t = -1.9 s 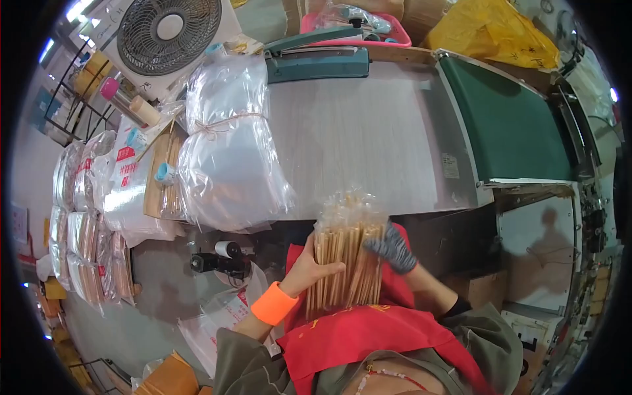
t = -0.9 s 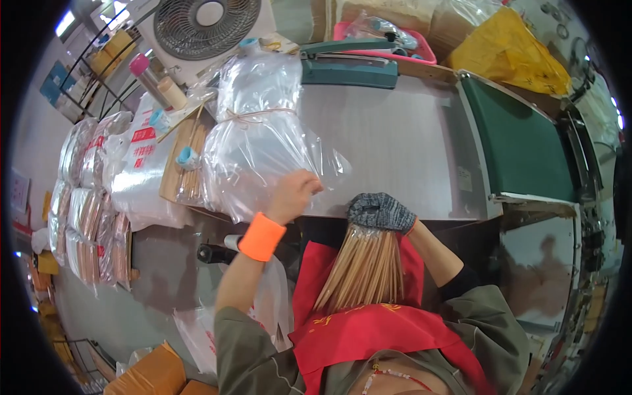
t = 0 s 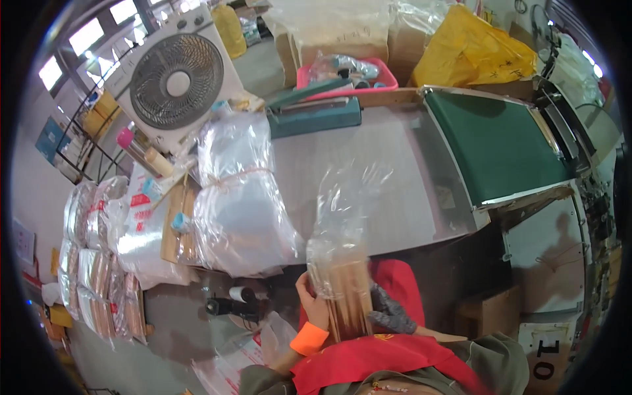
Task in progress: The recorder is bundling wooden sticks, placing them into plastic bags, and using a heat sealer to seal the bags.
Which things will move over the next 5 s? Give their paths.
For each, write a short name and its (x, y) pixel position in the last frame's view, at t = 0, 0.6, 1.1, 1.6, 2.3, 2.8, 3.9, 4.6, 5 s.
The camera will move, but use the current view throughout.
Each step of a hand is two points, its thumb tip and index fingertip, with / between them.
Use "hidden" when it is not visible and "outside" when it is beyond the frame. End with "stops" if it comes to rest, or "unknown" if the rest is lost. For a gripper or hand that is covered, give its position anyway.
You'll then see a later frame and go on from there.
bundle of wrapped wooden sticks: (348, 291) (350, 282) (341, 189) (340, 196) (336, 180) (325, 151) (272, 253) (236, 360) (239, 369)
small clear plastic bag: (344, 227) (347, 267) (341, 197) (343, 183) (335, 169) (325, 147) (272, 246) (235, 358) (236, 367)
large translucent plastic sack: (278, 336) (278, 336) (278, 336) (278, 336) hidden hidden (258, 361) (255, 366) (249, 373)
left hand: (325, 284)/(312, 274) (333, 321)/(337, 319) (296, 198)/(303, 193) (297, 160)/(291, 157) (325, 151)/(331, 154) (298, 162)/(294, 156) (256, 357)/(235, 350) outside/(248, 394) outside
right hand: (366, 311)/(380, 278) (387, 305)/(376, 302) (375, 186)/(370, 178) (382, 126)/(389, 100) (344, 80)/(344, 74) (349, 95)/(347, 87) (312, 226)/(294, 211) (255, 340)/(241, 336) (249, 359)/(229, 355)

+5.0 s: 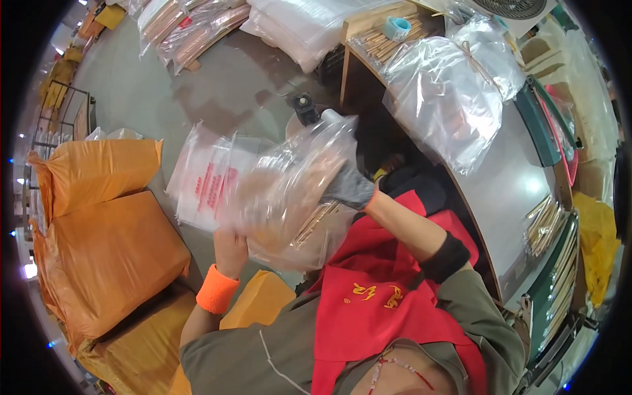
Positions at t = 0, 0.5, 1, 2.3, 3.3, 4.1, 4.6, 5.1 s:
bundle of wrapped wooden sticks: (301, 196) (337, 208) (313, 243) hidden hidden hidden hidden hidden
small clear plastic bag: (304, 191) (340, 206) (316, 242) hidden hidden hidden hidden hidden
large translucent plastic sack: (288, 202) (362, 204) (345, 211) hidden hidden hidden hidden hidden
bundle of wrapped wooden sticks: (542, 223) (542, 223) (542, 223) (518, 190) (505, 177) (513, 182) (512, 175) (513, 192)
left hand: (243, 218)/(241, 218) (342, 199)/(345, 168) (306, 216)/(302, 216) (502, 182)/(504, 156) (489, 173)/(498, 159) (497, 173)/(500, 153) (491, 177)/(498, 156) (493, 183)/(501, 164)
right hand: (306, 190)/(295, 167) (324, 254)/(314, 245) (319, 260)/(317, 255) (537, 208)/(546, 211) (504, 203)/(514, 196) (490, 191)/(500, 183) (486, 196)/(499, 186) (532, 225)/(537, 231)

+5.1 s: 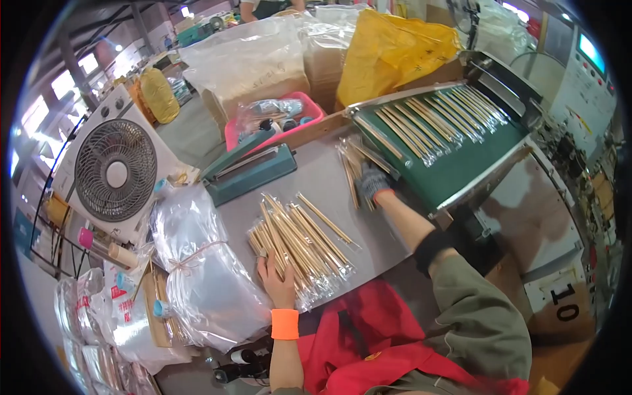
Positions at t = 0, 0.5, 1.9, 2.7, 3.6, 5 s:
bundle of wrapped wooden sticks: (298, 249) (292, 251) (294, 249) (293, 247) (314, 230) (323, 321)
left hand: (290, 266)/(273, 252) (284, 267)/(269, 255) (281, 266)/(269, 256) (282, 267)/(269, 256) (300, 255)/(288, 240) (321, 322)/(282, 302)
right hand: (354, 181)/(364, 167) (326, 251)/(323, 228) (327, 252)/(325, 230) (327, 252)/(325, 232) (455, 120)/(458, 118) (337, 321)/(331, 285)

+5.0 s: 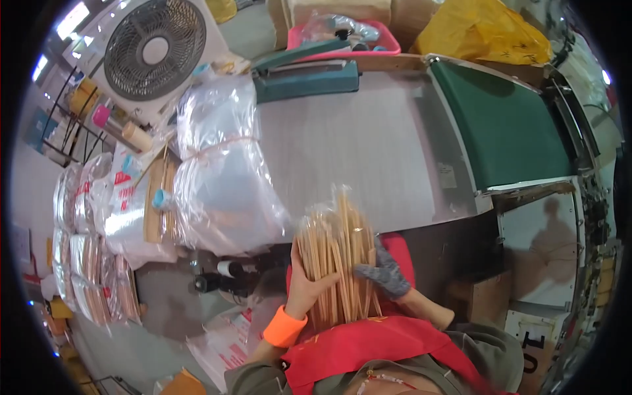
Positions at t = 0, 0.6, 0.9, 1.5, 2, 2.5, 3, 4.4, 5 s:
bundle of wrapped wooden sticks: (338, 262) (352, 290) (342, 291) (339, 294) (353, 274) (348, 276) (351, 266) (380, 196) (357, 188)
small clear plastic bag: hidden hidden (230, 214) (282, 200) (346, 201) (345, 220) (351, 246) (369, 175) (355, 179)
left hand: (335, 262)/(301, 226) (363, 257)/(329, 233) (248, 242)/(239, 235) (312, 223)/(313, 223) (333, 301)/(332, 302) (316, 274)/(317, 272) (320, 266)/(325, 259) (321, 166)/(311, 162) (317, 160)/(300, 150)
right hand: (353, 266)/(359, 225) (332, 242)/(319, 222) (335, 240)/(328, 233) (327, 254)/(314, 243) (365, 282)/(372, 255) (372, 264)/(376, 250) (384, 253)/(384, 247) (421, 173)/(411, 102) (357, 159)/(362, 132)

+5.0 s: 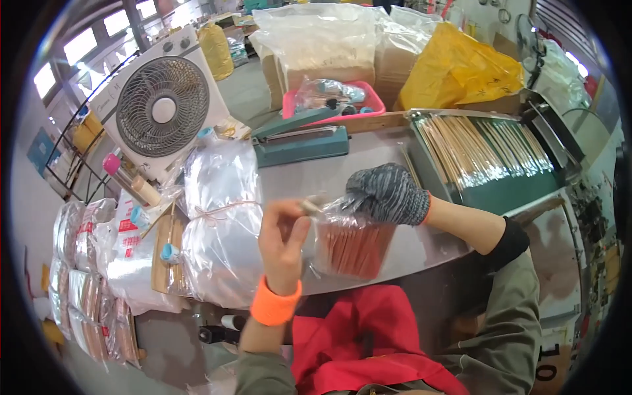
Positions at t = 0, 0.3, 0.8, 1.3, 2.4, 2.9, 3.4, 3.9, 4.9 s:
large translucent plastic sack: (263, 359) (263, 359) (263, 359) (263, 359) (248, 364) outside (256, 369) (256, 363) (257, 352)
bundle of wrapped wooden sticks: (354, 242) (330, 226) (310, 182) (309, 190) (246, 361) (249, 381) hidden hidden hidden
small clear plastic bag: (352, 234) (325, 219) (311, 181) (314, 187) (259, 340) (257, 370) hidden hidden hidden
bundle of wrapped wooden sticks: hidden (403, 170) (403, 170) (403, 170) (403, 170) (403, 170) (403, 170) (415, 177) (327, 219)
left hand: (319, 221)/(305, 212) (316, 207)/(311, 199) (294, 159)/(303, 161) (287, 287)/(284, 273) outside/(296, 393) outside (284, 389)/(286, 386) (362, 204)/(352, 189) (319, 225)/(298, 218)
right hand: (353, 217)/(355, 193) (311, 147)/(310, 142) (310, 107)/(312, 103) (319, 128)/(324, 123) (267, 358)/(248, 337) (277, 389)/(271, 391) (286, 334)/(274, 328) (430, 226)/(444, 217) (367, 212)/(373, 196)

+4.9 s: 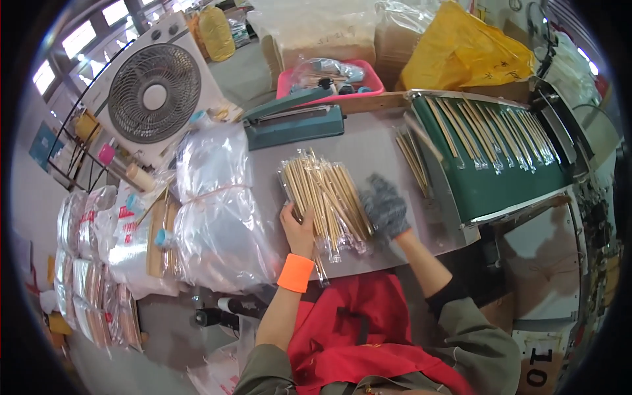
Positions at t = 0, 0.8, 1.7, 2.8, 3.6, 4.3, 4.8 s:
left hand: (314, 209)/(294, 200) (321, 212)/(304, 198) (296, 197)/(300, 201) (284, 208)/(285, 210) (320, 208)/(295, 196) (317, 209)/(296, 197) (324, 210)/(297, 194)
right hand: (365, 197)/(372, 180) (337, 225)/(344, 205) (344, 225)/(348, 207) (357, 220)/(370, 199) (343, 222)/(352, 201) (345, 222)/(354, 203) (340, 220)/(348, 200)

